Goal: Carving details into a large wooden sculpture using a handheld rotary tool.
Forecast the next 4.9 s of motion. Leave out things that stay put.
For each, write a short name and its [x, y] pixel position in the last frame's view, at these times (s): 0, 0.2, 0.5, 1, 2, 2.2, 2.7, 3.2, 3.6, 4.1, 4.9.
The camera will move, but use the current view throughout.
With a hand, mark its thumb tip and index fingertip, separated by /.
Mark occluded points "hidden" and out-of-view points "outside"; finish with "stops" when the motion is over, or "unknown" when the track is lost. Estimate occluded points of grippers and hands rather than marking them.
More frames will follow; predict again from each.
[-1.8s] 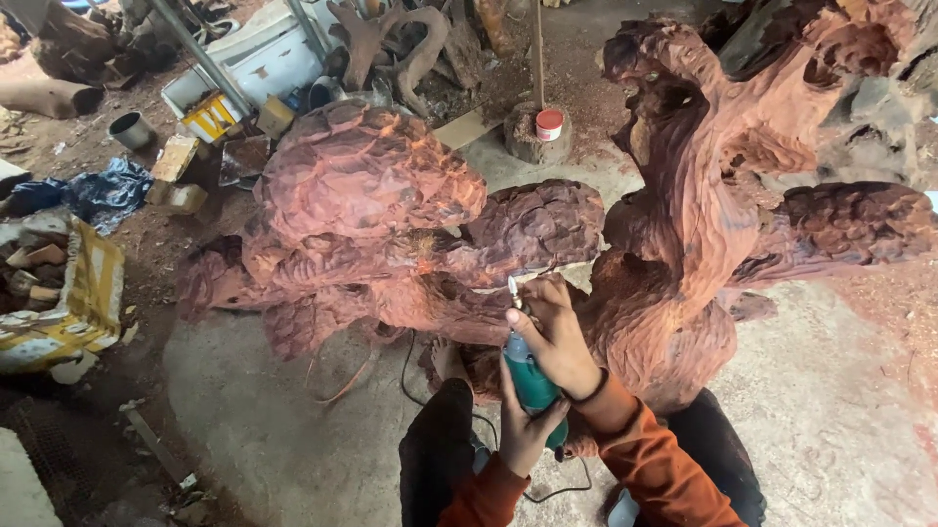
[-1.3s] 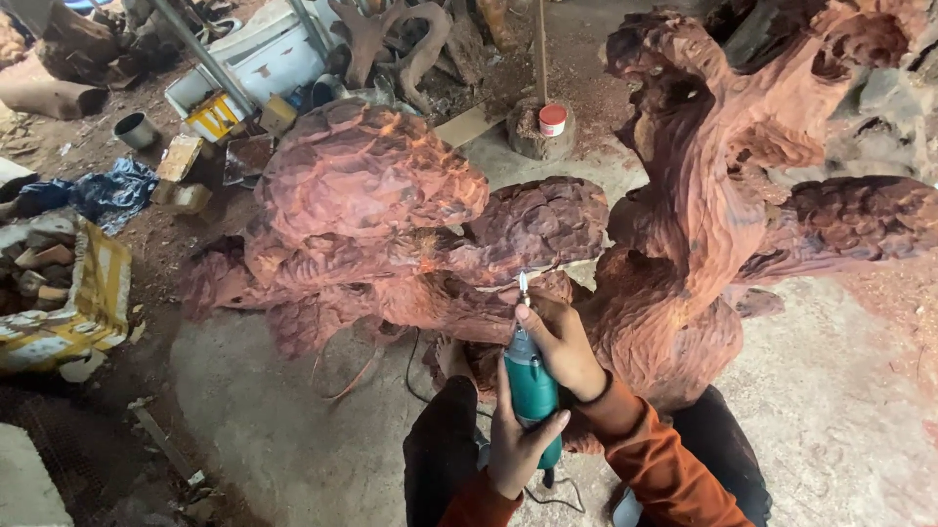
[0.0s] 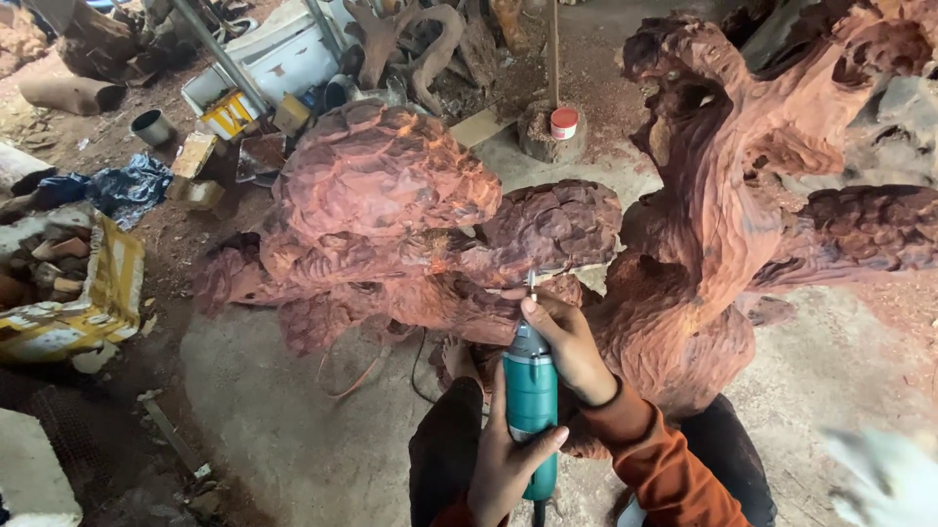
teal corded rotary tool: [531, 403] [529, 404] [528, 403] [520, 443] outside outside [463, 415] [435, 360] [453, 362] [474, 350] [487, 332]
left hand: [560, 434]/[504, 363] [559, 435]/[505, 360] [558, 434]/[506, 360] [540, 469]/[502, 405] outside/[532, 487] outside/[528, 492] [474, 436]/[443, 364] [447, 373]/[415, 308] [464, 374]/[429, 309] [485, 363]/[441, 305] [509, 343]/[461, 298]
right hand: [526, 305]/[503, 298] [516, 308]/[505, 316] [518, 308]/[501, 307] [499, 355]/[502, 364] [547, 441]/[541, 462] [550, 445]/[531, 462] [448, 314]/[443, 335] [410, 253]/[424, 283] [411, 255]/[431, 289] [420, 251]/[452, 287] [432, 257]/[465, 281]

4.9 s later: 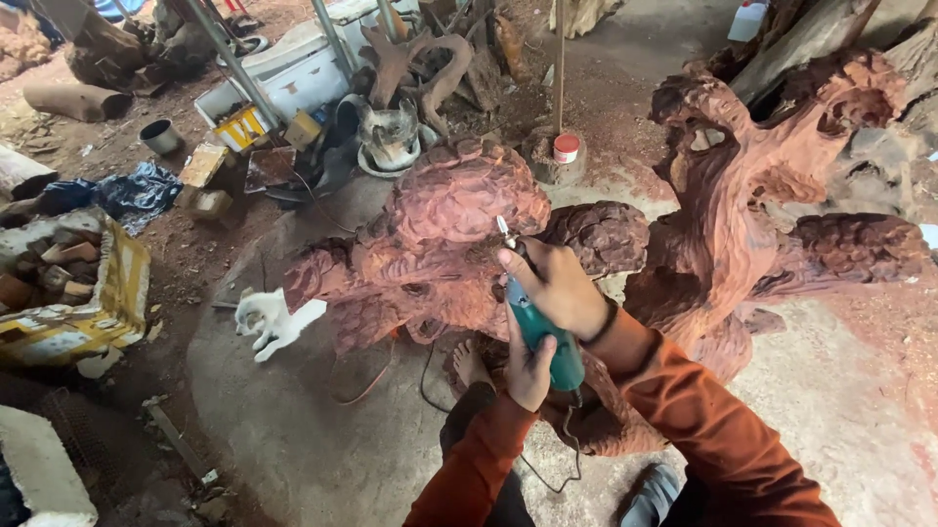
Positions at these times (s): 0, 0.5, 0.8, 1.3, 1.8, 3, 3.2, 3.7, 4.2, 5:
teal corded rotary tool: [539, 325] [525, 331] [510, 338] [494, 349] [485, 342] [492, 342] [491, 342] [497, 377] [543, 497] outside
left hand: [554, 336]/[506, 298] [535, 339]/[491, 295] [523, 348]/[482, 303] [508, 360]/[467, 315] [497, 353]/[460, 308] [503, 354]/[466, 310] [501, 352]/[464, 308] [505, 388]/[477, 346] [547, 515]/[539, 466] outside
right hand: [504, 258]/[526, 280] [493, 261]/[514, 285] [485, 268]/[506, 292] [460, 282]/[485, 307] [455, 263]/[467, 280] [460, 269]/[475, 281] [456, 269]/[472, 275] [459, 314]/[468, 312] [546, 423]/[543, 444] [585, 512]/outside

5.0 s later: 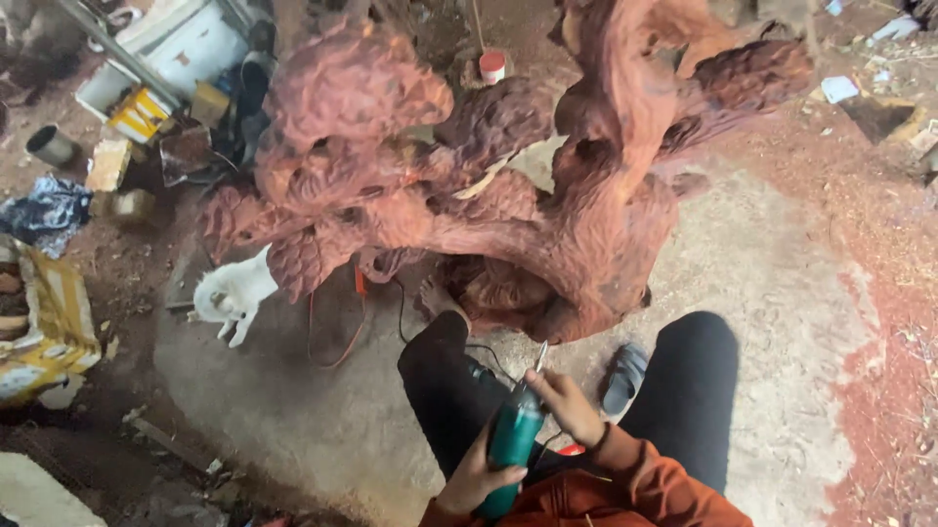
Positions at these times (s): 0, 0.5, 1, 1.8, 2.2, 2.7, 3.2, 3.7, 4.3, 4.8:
teal corded rotary tool: [513, 439] [519, 452] [533, 373] [484, 267] [479, 262] [507, 265] [536, 262] [487, 272] [433, 248] [462, 370]
left hand: [522, 472]/[512, 409] [532, 485]/[508, 422] [545, 377]/[521, 347] [485, 261]/[459, 229] [481, 253]/[458, 221] [508, 255]/[481, 230] [534, 249]/[498, 234] [498, 266]/[476, 222] [458, 231]/[451, 185] [468, 383]/[445, 335]
right hand: [530, 373]/[530, 398] [527, 386]/[531, 412] [507, 290]/[512, 309] [477, 187]/[476, 200] [477, 186]/[477, 203] [485, 190]/[481, 202] [496, 194]/[494, 206] [508, 204]/[497, 220] [476, 172]/[471, 200] [472, 300]/[483, 327]

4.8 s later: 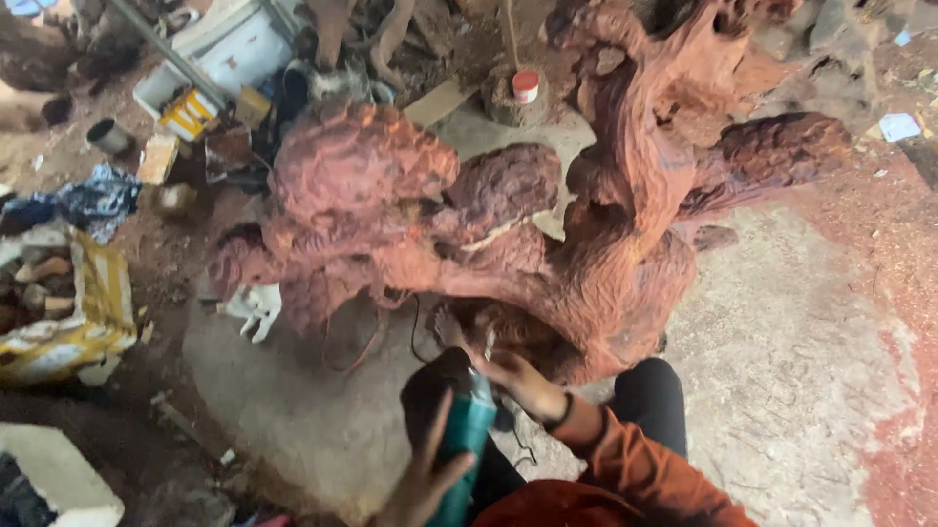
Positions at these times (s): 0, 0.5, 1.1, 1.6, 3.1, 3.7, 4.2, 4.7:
teal corded rotary tool: [465, 439] [493, 492] [520, 491] [529, 503] [548, 111] [579, 34] outside outside
left hand: [468, 458]/[450, 396] [500, 523]/[487, 455] [524, 526]/[515, 455] outside/[525, 467] [542, 73]/[548, 81] [560, 48]/[563, 36] outside outside
right hand: [480, 362]/[490, 389] [520, 424]/[513, 444] [548, 431]/[546, 457] [561, 444]/[550, 462] [585, 104]/[563, 125] outside/[585, 4] outside outside/[557, 13]

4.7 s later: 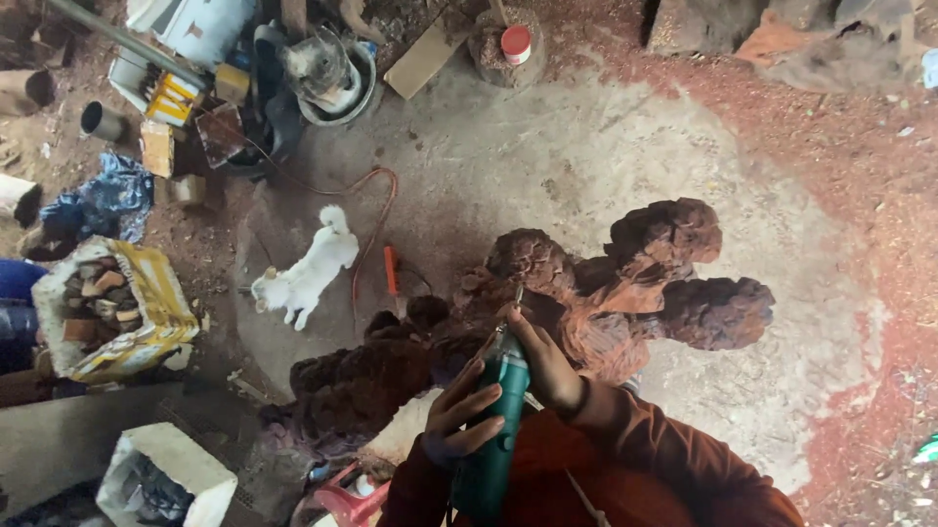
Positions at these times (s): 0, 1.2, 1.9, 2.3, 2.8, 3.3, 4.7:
teal corded rotary tool: [492, 422] [545, 384] [555, 382] [558, 383] [560, 374] [564, 377] [560, 355]
left hand: [507, 424]/[499, 423] [557, 382]/[557, 380] [566, 381]/[567, 379] [572, 383]/[571, 380] [576, 373]/[576, 369] [580, 376]/[580, 371] [575, 352]/[576, 353]
right hand: [520, 314]/[493, 339] [526, 293]/[509, 325] [531, 293]/[517, 322] [535, 295]/[522, 322] [539, 290]/[522, 314] [536, 293]/[522, 318] [517, 271]/[509, 302]

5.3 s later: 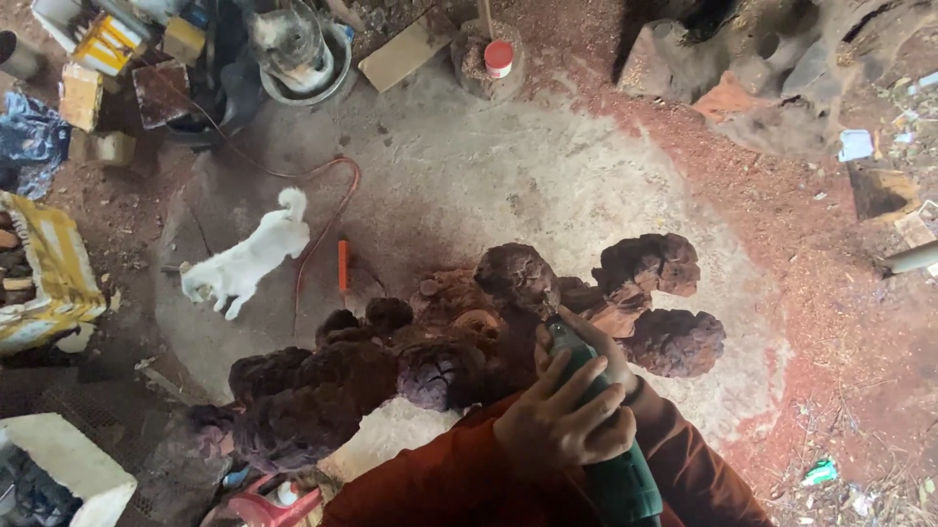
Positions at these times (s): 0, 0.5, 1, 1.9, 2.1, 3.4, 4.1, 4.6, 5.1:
teal corded rotary tool: [601, 410] [555, 402] [471, 408] [435, 404] [427, 414] [409, 402] [420, 409] [414, 406] [440, 442]
left hand: [612, 403]/[625, 411] [576, 398]/[570, 411] [458, 458]/[470, 374] [413, 433]/[438, 360] [403, 445]/[433, 367] [387, 428]/[419, 361] [395, 441]/[428, 368] [391, 439]/[422, 370] [429, 503]/[433, 417]
right hand: [568, 313]/[554, 342] [599, 306]/[569, 331] [541, 324]/[504, 330] [532, 349]/[498, 316] [526, 360]/[490, 327] [506, 343]/[469, 328] [517, 354]/[483, 356] [510, 349]/[475, 352] [505, 367]/[471, 367]

